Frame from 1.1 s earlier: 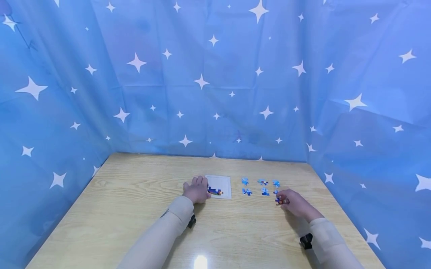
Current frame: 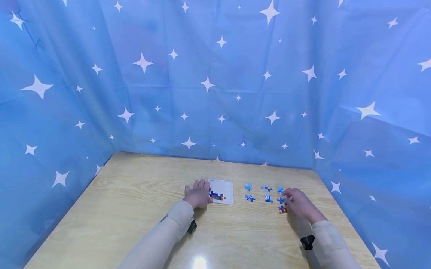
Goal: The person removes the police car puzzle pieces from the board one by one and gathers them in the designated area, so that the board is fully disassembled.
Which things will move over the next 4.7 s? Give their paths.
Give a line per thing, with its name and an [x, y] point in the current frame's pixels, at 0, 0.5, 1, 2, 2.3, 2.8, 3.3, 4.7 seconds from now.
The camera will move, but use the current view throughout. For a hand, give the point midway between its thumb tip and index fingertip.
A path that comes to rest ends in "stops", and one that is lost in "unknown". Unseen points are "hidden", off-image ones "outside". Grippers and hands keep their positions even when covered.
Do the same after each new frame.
right hand: [289, 198] [256, 191] [226, 198] [226, 197] [226, 198] [226, 198] [226, 198] [231, 197]

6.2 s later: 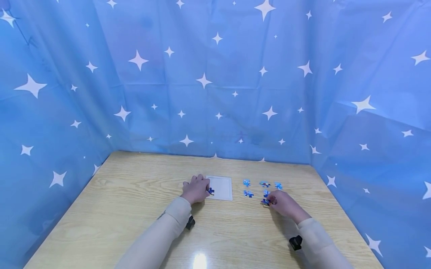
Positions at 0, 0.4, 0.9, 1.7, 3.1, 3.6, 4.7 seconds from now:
dark blue puzzle piece: [211, 191] [211, 191] [211, 191] [211, 191] [211, 190] [212, 190] [223, 190]
right hand: [274, 205] [276, 205] [268, 200] [224, 195] [217, 194] [217, 195] [229, 196]

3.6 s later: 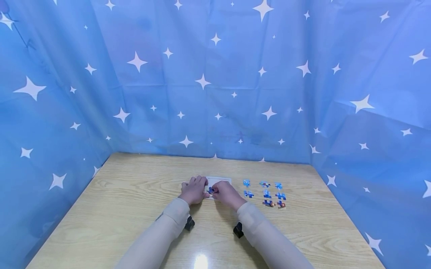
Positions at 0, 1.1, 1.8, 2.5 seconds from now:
dark blue puzzle piece: [211, 191] [223, 190] [236, 193] hidden
right hand: [217, 195] [229, 197] [242, 199] unknown

